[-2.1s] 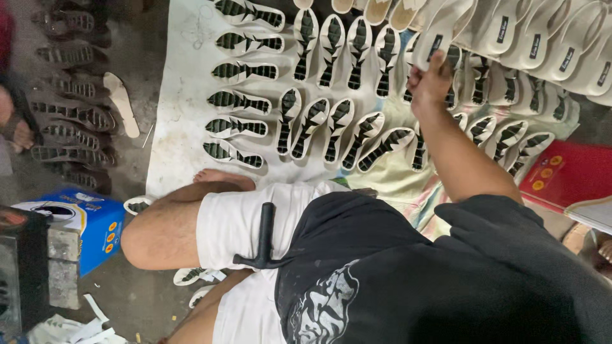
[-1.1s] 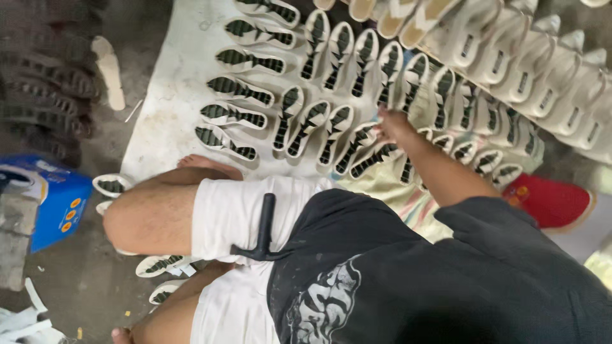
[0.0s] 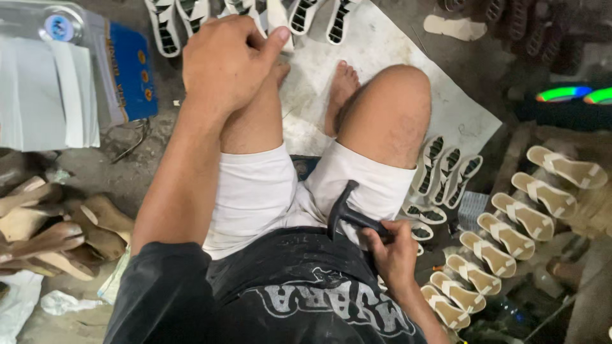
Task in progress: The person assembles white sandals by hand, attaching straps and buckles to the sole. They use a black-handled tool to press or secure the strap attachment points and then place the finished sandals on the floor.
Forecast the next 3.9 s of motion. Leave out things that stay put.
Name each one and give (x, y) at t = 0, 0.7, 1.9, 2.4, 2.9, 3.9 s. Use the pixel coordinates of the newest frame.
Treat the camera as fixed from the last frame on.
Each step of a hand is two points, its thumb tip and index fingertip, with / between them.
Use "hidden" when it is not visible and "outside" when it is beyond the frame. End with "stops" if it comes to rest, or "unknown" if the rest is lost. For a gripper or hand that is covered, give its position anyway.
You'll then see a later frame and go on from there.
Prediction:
black hammer: (356, 218) (354, 236) stops
white wedge sole with dark ribbed underside: (341, 17) (359, 12) hidden hidden outside (349, 226)
left hand: (290, 41)/(261, 50) (355, 70)/(341, 50) (421, 54)/(416, 5) (422, 46)/outside outside (362, 234)/(333, 180)
right hand: (368, 234)/(387, 228) (432, 150)/(433, 151) unknown

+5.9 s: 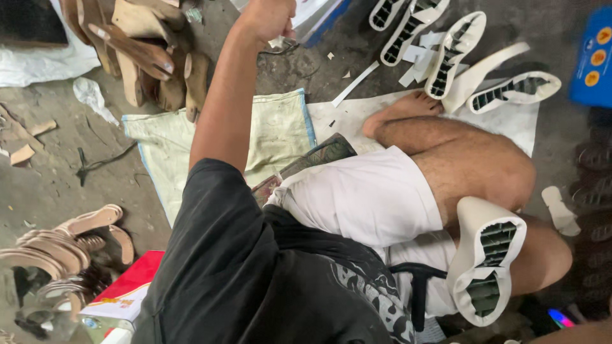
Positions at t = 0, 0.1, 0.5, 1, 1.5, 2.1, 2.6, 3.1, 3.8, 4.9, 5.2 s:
white wedge sole with dark ribbed underside: (488, 261) (488, 261) (488, 261) (488, 261) (488, 261) (488, 261) (488, 261) (431, 226) (445, 210) (434, 200) (424, 190)
long white strip: hidden hidden hidden outside (543, 22) outside outside outside (459, 222) (467, 241) (470, 238)
left hand: (293, 7)/(293, 16) (297, 9)/(298, 11) outside outside (587, 25)/(581, 24) (533, 132)/(544, 111) (479, 107)/(481, 109) (451, 206)/(468, 155) (424, 181)/(474, 158) (463, 179)/(471, 161) (470, 175)/(477, 154)

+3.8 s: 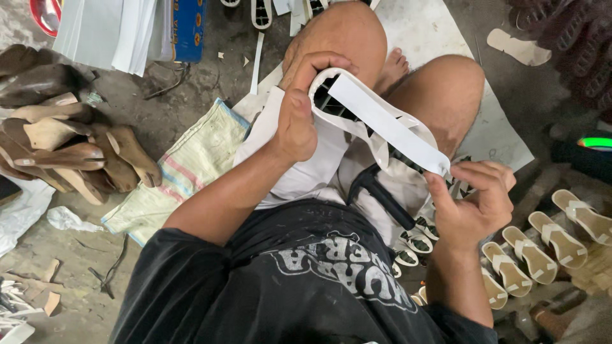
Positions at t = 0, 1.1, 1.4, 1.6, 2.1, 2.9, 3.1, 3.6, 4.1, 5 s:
white wedge sole with dark ribbed underside: (375, 122) (376, 122) (366, 118) (367, 119) (370, 129) (371, 149) (387, 166) (383, 181) (382, 183) (392, 163)
long white strip: (388, 124) (389, 132) (393, 130) (394, 130) (397, 141) (390, 160) (412, 186) (408, 193) (407, 193) (397, 177)
left hand: (295, 99)/(343, 63) (345, 84)/(345, 67) (346, 78)/(347, 59) (360, 78)/(357, 57) (386, 132)/(397, 100) (398, 157)/(416, 122) (417, 172)/(433, 126) (409, 186)/(418, 140) (428, 174)/(428, 137) (428, 151)/(422, 111)
right hand: (427, 170)/(452, 175) (428, 185)/(454, 171) (449, 172)/(473, 176) (441, 172)/(462, 176) (435, 174)/(456, 176) (435, 178)/(455, 185) (466, 173)/(491, 178) (452, 161)/(467, 152) (448, 160)/(459, 152) (449, 122)/(473, 93)

